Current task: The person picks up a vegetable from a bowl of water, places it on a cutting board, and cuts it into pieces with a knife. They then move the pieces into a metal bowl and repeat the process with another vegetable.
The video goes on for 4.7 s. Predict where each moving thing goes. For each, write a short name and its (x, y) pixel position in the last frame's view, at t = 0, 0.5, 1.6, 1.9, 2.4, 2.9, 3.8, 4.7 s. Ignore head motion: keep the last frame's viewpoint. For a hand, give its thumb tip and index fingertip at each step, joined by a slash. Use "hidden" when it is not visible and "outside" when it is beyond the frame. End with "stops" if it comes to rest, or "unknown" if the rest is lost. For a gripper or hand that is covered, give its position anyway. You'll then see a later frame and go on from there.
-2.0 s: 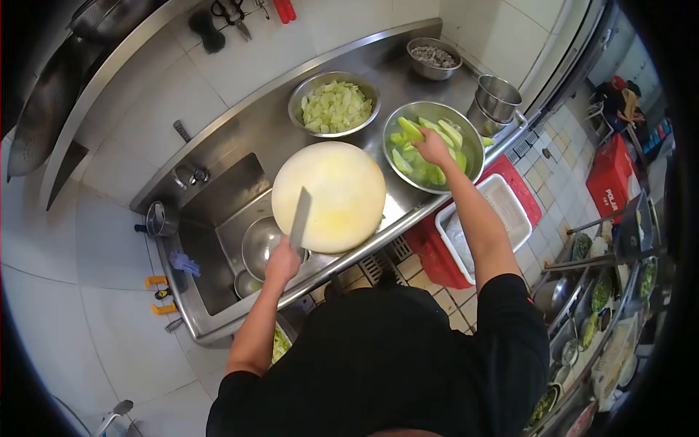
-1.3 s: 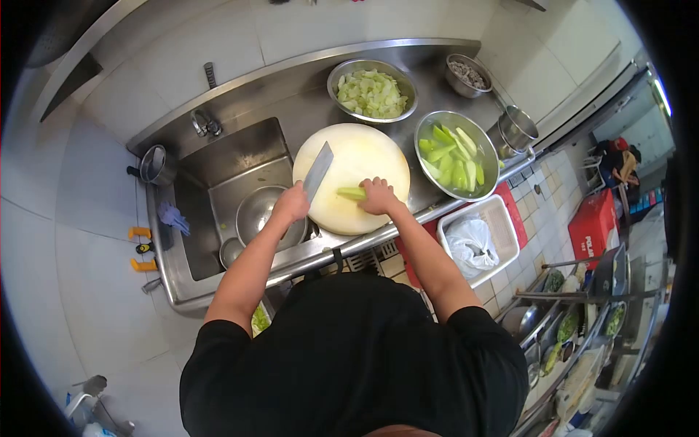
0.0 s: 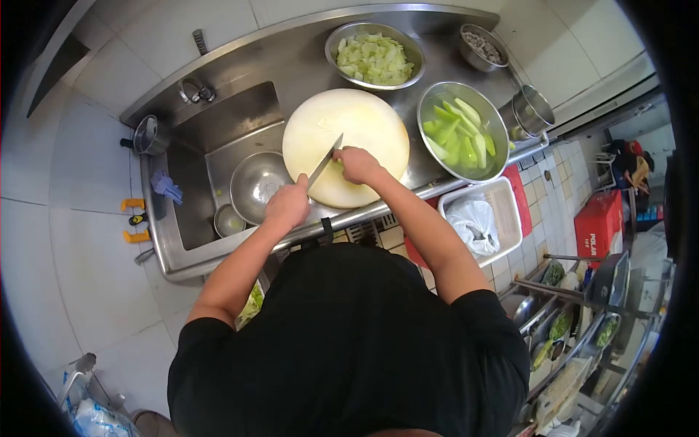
steel cleaver knife: (323, 164) (325, 169) (334, 170) (334, 173) (337, 173) (340, 177) (343, 179) (346, 179)
pale green vegetable wedge: (339, 158) (340, 162) (347, 168) (347, 169) (351, 172) (352, 174) (355, 176) (357, 178)
left hand: (298, 202)/(299, 191) (301, 201)/(300, 192) (315, 202)/(310, 196) (312, 205)/(310, 194) (315, 206)/(313, 198) (319, 207)/(316, 199) (323, 206)/(318, 201) (318, 210)/(320, 201)
right hand: (349, 169)/(337, 160) (353, 175)/(339, 165) (356, 175)/(347, 168) (353, 175)/(347, 168) (361, 176)/(351, 169) (362, 177)/(354, 171) (360, 183)/(357, 176) (362, 183)/(362, 177)

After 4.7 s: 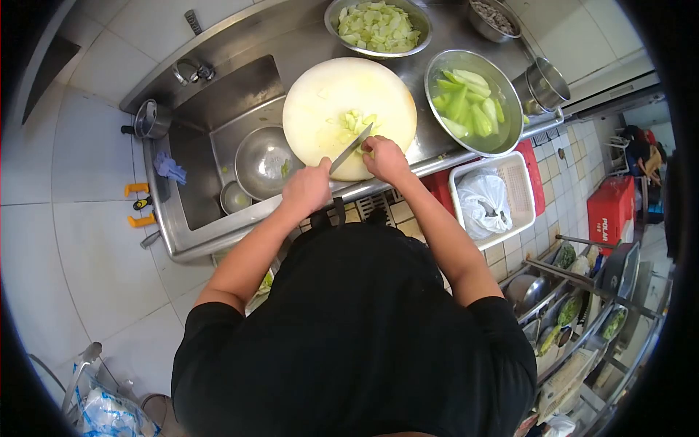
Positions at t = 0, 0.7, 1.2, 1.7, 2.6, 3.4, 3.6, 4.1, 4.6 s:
steel cleaver knife: (348, 151) (350, 159) (350, 161) (351, 166) (294, 133) (386, 139) (355, 118) (334, 109) (333, 117)
green vegetable wedge: hidden hidden hidden hidden hidden hidden (464, 127) (368, 131) (359, 139)
pile of chopped vegetable pieces: (355, 122) (355, 122) (355, 122) (355, 122) (325, 105) (352, 116) (341, 108) (330, 98) (327, 105)
left hand: (320, 184)/(322, 174) (321, 191)/(321, 182) (324, 190)/(320, 185) (328, 191)/(322, 186) (280, 155)/(265, 142) (365, 152)/(360, 149) (337, 134)/(332, 129) (315, 141)/(314, 126) (314, 146)/(309, 140)
right hand: (367, 155)/(367, 149) (368, 156)/(370, 155) (369, 158)/(371, 158) (370, 162)/(373, 162) (308, 109)/(332, 78) (446, 127)/(455, 126) (456, 127)/(467, 118) (370, 140)/(372, 118) (367, 153)/(358, 134)

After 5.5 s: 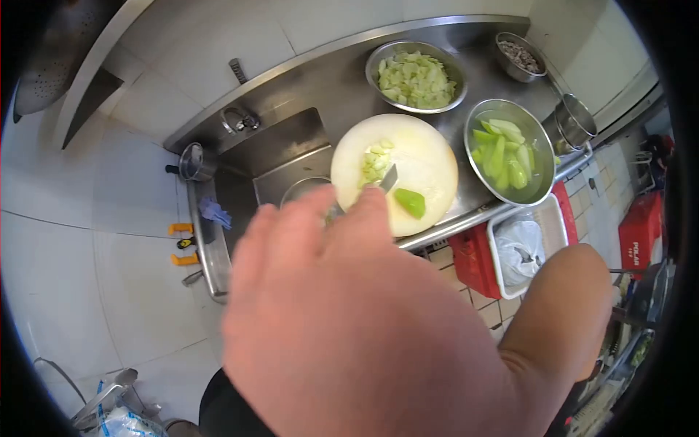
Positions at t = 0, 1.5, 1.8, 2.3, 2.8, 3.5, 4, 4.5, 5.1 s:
steel cleaver knife: (388, 180) (382, 201) (386, 202) (387, 206) (389, 208) (398, 206) (402, 210) (403, 213) (406, 215)
left hand: (360, 223)/(354, 216) (358, 231)/(358, 222) (364, 235)/(362, 228) (362, 238)/(362, 228) (365, 242)/(364, 231) (372, 244)/(372, 232) (384, 239)/(378, 232) stops
right hand: (308, 300)/(312, 277) (415, 205)/(402, 191) (415, 208)/(401, 198) (414, 204)/(404, 199) (413, 201)/(406, 199) (415, 205)/(412, 205) (417, 205)/(415, 206) (421, 209)/(417, 208) (425, 210)/(422, 208)

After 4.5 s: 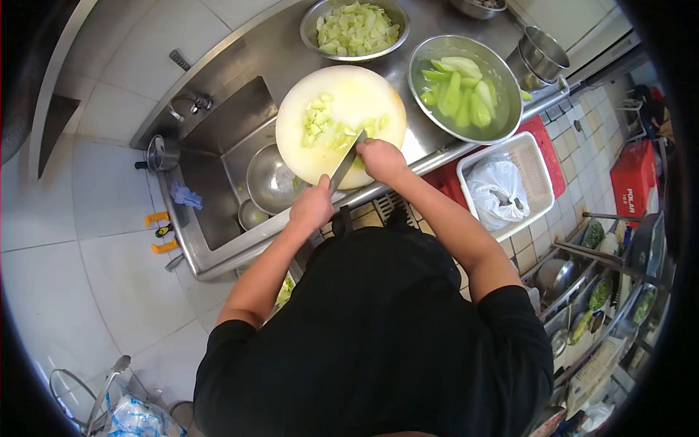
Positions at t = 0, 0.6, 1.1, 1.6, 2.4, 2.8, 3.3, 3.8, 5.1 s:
steel cleaver knife: (346, 164) (349, 165) (351, 166) (353, 165) (355, 168) (351, 171) (324, 135) (311, 137) (288, 139)
pile of chopped vegetable pieces: (329, 125) (329, 125) (329, 125) (329, 125) (329, 125) (329, 125) (328, 125) (341, 136) (331, 128)
left hand: (330, 192)/(323, 187) (333, 195)/(326, 190) (333, 194)/(328, 190) (333, 198)/(327, 193) (336, 198)/(329, 192) (332, 199)/(325, 194) (309, 157)/(303, 155) (297, 164)/(296, 161) (282, 159)/(285, 162)
right hand: (367, 157)/(364, 157) (371, 158)/(369, 157) (373, 161)/(372, 160) (375, 166)/(374, 163) (374, 168)/(373, 165) (374, 167)/(372, 165) (342, 145)/(343, 143) (341, 138)/(365, 111) (364, 84)/(333, 98)

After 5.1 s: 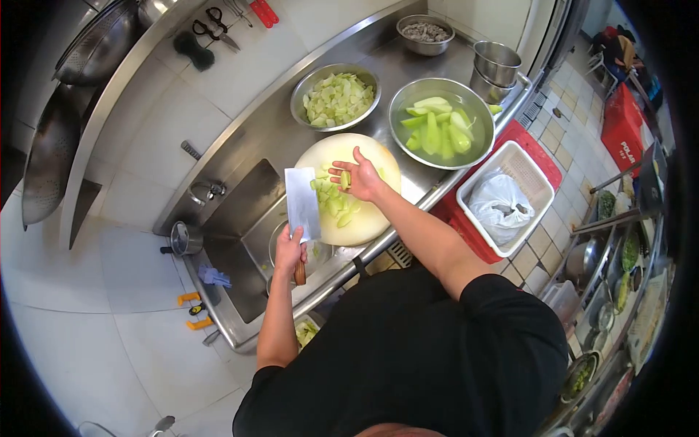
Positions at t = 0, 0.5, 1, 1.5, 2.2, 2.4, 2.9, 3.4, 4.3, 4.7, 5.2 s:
steel cleaver knife: (303, 208) (313, 210) (296, 227) (374, 203) (352, 223) (321, 212) (319, 212) (317, 221) (329, 222) (332, 223) (337, 221)
long green vegetable wedge: hidden hidden hidden hidden (409, 114) (367, 140) (350, 208) (343, 214) (342, 214) (344, 212) (348, 214)
left hand: (301, 226)/(303, 228) (305, 239)/(294, 237) (290, 254)/(285, 258) (359, 220)/(355, 222) (338, 242)/(334, 245) (312, 232)/(310, 234) (313, 245)/(313, 235) (311, 256)/(310, 245) (326, 251)/(321, 248) (329, 253)/(323, 250) (331, 253)/(326, 248)
right hand: (355, 146)/(332, 165) (323, 202)/(340, 159) (415, 141)/(430, 131) (423, 147)/(430, 129) (411, 127)/(415, 115) (375, 150)/(372, 135) (357, 216)/(355, 202) (345, 217)/(341, 210) (346, 217)/(345, 211) (348, 216)/(345, 211) (354, 218)/(351, 214)

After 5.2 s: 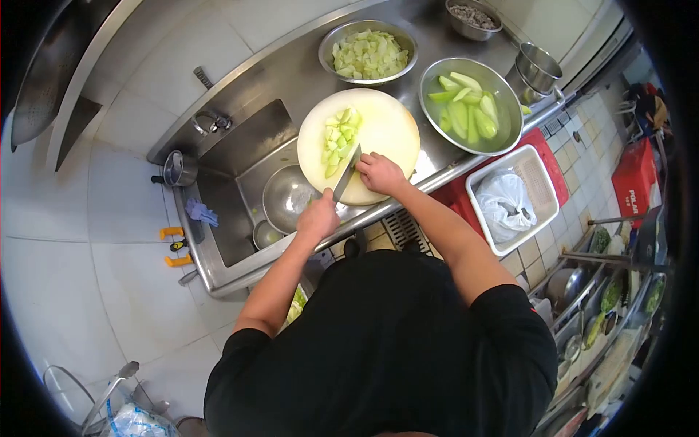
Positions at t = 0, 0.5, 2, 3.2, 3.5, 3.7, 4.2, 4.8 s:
steel cleaver knife: (346, 175) (348, 173) (360, 176) (365, 176) (368, 174) (369, 178) (345, 166) (321, 174)
long green vegetable wedge: (358, 170) (360, 169) (371, 174) (380, 177) (381, 179) (383, 179) (377, 178) hidden
left hand: (334, 207)/(328, 201) (336, 202)/(329, 198) (346, 206)/(340, 202) (351, 207)/(345, 202) (354, 205)/(346, 200) (355, 205)/(348, 199) (332, 188)/(326, 183) (321, 197)/(311, 189)
right hand: (363, 177)/(361, 171) (365, 172)/(363, 166) (380, 177)/(374, 169) (388, 175)/(382, 171) (389, 176)/(385, 171) (390, 176)/(386, 171) (382, 176)/(381, 173) (314, 174)/(329, 124)

